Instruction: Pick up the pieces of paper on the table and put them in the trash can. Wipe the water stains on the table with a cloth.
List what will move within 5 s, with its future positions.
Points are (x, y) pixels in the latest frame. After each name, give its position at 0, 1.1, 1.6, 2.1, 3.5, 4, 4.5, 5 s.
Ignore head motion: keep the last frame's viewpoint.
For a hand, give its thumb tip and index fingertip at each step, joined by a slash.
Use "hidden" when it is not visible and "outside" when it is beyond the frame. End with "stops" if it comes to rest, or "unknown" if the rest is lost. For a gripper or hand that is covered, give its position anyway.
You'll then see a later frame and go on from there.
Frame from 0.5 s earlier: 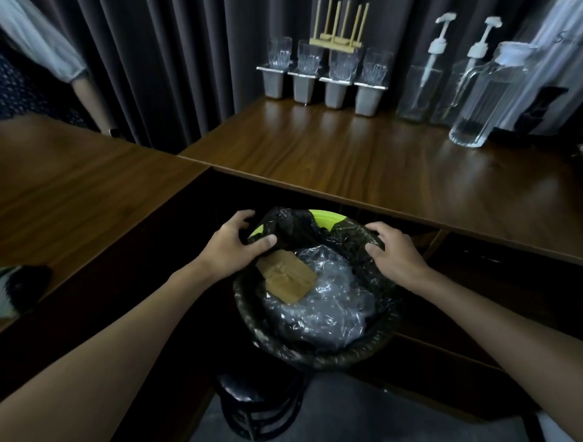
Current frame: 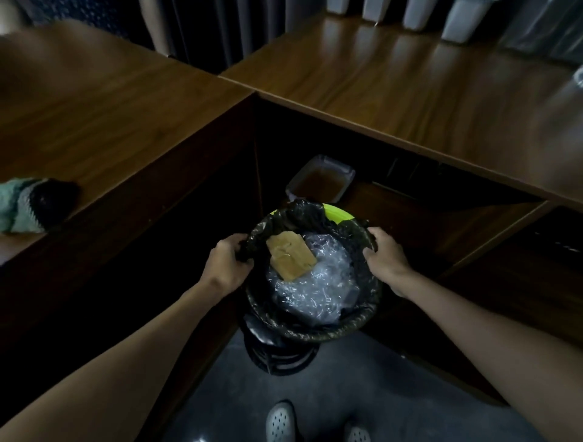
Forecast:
green trash can with black liner: (312, 271) (276, 268) stops
green cleaning cloth: (35, 205) (35, 205) (24, 206) outside outside (20, 146) (53, 159) (48, 176)
left hand: (251, 258)/(255, 239) (213, 227)/(222, 212) (12, 209)/outside outside outside outside (18, 150)/(10, 126) (45, 196)/(32, 172)
right hand: (368, 248)/(364, 229) (302, 219)/(297, 206) (45, 193)/(19, 158) (29, 98)/(1, 89) outside (71, 133)/(32, 114) (78, 137)/(62, 115) (73, 176)/(56, 164)

